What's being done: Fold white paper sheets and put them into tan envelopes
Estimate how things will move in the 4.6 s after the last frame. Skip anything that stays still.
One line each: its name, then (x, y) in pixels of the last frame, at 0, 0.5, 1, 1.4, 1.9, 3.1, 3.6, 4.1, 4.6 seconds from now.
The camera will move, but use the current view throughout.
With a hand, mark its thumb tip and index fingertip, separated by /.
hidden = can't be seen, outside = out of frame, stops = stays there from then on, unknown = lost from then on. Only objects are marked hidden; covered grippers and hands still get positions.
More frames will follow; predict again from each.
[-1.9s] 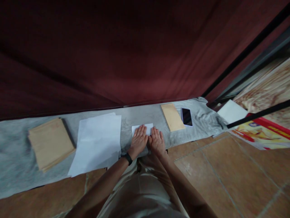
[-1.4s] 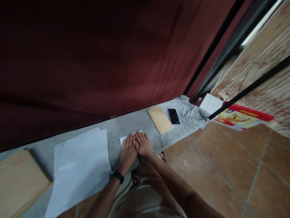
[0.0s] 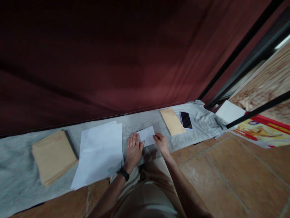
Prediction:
folded white paper: (145, 137) (148, 132) (145, 140) (145, 138) (145, 138) (145, 140) (145, 140) (147, 134) (148, 140)
left hand: (143, 143)/(139, 135) (142, 139)/(143, 136) (137, 139)/(135, 132) (143, 141)/(140, 134) (145, 147)/(144, 138) (138, 146)/(136, 138) (137, 143)/(135, 136) (137, 136)/(136, 133) (140, 141)/(141, 136)
right hand: (155, 135)/(152, 136) (145, 144)/(140, 139) (148, 143)/(145, 138) (147, 144)/(146, 136) (149, 144)/(148, 136) (151, 144)/(151, 135) (150, 145)/(151, 136) (150, 139)/(146, 135) (153, 137)/(153, 136)

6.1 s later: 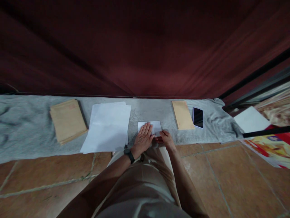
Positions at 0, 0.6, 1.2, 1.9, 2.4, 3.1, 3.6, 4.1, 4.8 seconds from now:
folded white paper: (150, 128) (150, 129) (150, 128) (152, 122) (150, 127) (150, 127) (150, 127) (149, 127) (152, 126)
tan envelope: (68, 121) (68, 121) (68, 121) (68, 121) (68, 121) (64, 121) (55, 123) (118, 126) (126, 133)
left hand: (153, 136)/(152, 126) (149, 139)/(144, 127) (153, 142)/(150, 128) (151, 124)/(155, 125) (136, 134)/(138, 131) (70, 132)/(53, 133) (48, 133)/(42, 139) (125, 136)/(120, 139) (139, 147)/(138, 146)
right hand: (158, 131)/(159, 133) (158, 133)/(160, 134) (159, 131)/(160, 133) (161, 129)/(162, 121) (157, 137)/(156, 129) (156, 138)/(156, 129) (156, 138)/(156, 129) (149, 133)/(148, 128) (141, 138)/(139, 138)

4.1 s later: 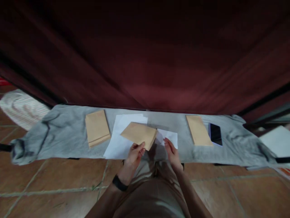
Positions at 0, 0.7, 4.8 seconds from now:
tan envelope: (139, 134) (145, 142) (161, 158)
left hand: (145, 144)/(139, 147) (157, 158)/(156, 157) (152, 158)/(164, 151)
right hand: (166, 144)/(164, 140) (159, 148)/(157, 148) (171, 158)/(168, 155)

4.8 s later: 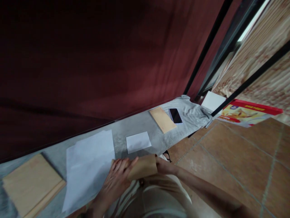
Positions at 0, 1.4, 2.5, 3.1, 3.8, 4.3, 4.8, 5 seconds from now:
folded white paper: (138, 142) (138, 141) (143, 143) (145, 147) (140, 147) (140, 147) hidden hidden
tan envelope: (137, 168) (115, 158) (115, 159) (118, 160) (122, 158) (123, 158) (125, 158) (126, 157)
left hand: (127, 174)/(136, 160) (113, 167)/(108, 151) (116, 167)/(107, 151) (119, 168)/(110, 151) (124, 166)/(113, 149) (126, 169)/(120, 148) (128, 166)/(123, 146) (128, 165)/(124, 147)
right hand: (144, 163)/(142, 161) (145, 142)/(149, 137) (154, 141)/(151, 140) (152, 144)/(151, 147) (140, 149)/(140, 153) (140, 148)/(140, 153) (139, 151)/(139, 155) (141, 152)/(141, 157)

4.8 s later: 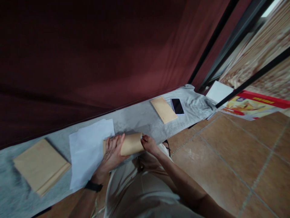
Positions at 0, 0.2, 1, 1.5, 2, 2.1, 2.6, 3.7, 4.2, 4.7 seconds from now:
tan envelope: (125, 145) (126, 145) (128, 142) (129, 139) (127, 139) (126, 139) (126, 137) (135, 128) (137, 128) (137, 129)
left hand: (129, 153)/(124, 135) (129, 152)/(124, 135) (132, 151)/(127, 134) (122, 152)/(125, 149) (131, 143)/(129, 137) (131, 143)/(129, 137) (131, 142)/(128, 135) (129, 122)/(126, 119) (136, 117)/(136, 112) (139, 121)/(141, 115)
right hand: (139, 139)/(139, 144) (141, 140)/(141, 145) (144, 137)/(146, 143) (146, 135)/(147, 141) (146, 136)/(145, 142) (146, 137)/(143, 141) (147, 136)/(147, 128) (145, 138)/(146, 140) (143, 136)/(145, 140) unknown

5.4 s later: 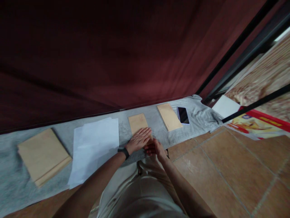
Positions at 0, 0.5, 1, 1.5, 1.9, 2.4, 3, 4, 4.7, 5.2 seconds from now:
left hand: (149, 139)/(153, 133) (151, 153)/(154, 144) (144, 153)/(147, 147) (140, 147)/(142, 147) (140, 153)/(145, 146) (142, 156)/(143, 146) (141, 131)/(142, 123) (147, 146)/(152, 138) (146, 146)/(150, 141) (145, 143)/(148, 139)
right hand: (154, 136)/(147, 145) (158, 142)/(155, 146) (153, 147)/(149, 143) (152, 143)/(150, 143) (152, 143)/(149, 141) (146, 153)/(144, 144) (152, 150)/(148, 142) (152, 149)/(148, 142) (154, 139)/(151, 138) (150, 135)/(146, 136)

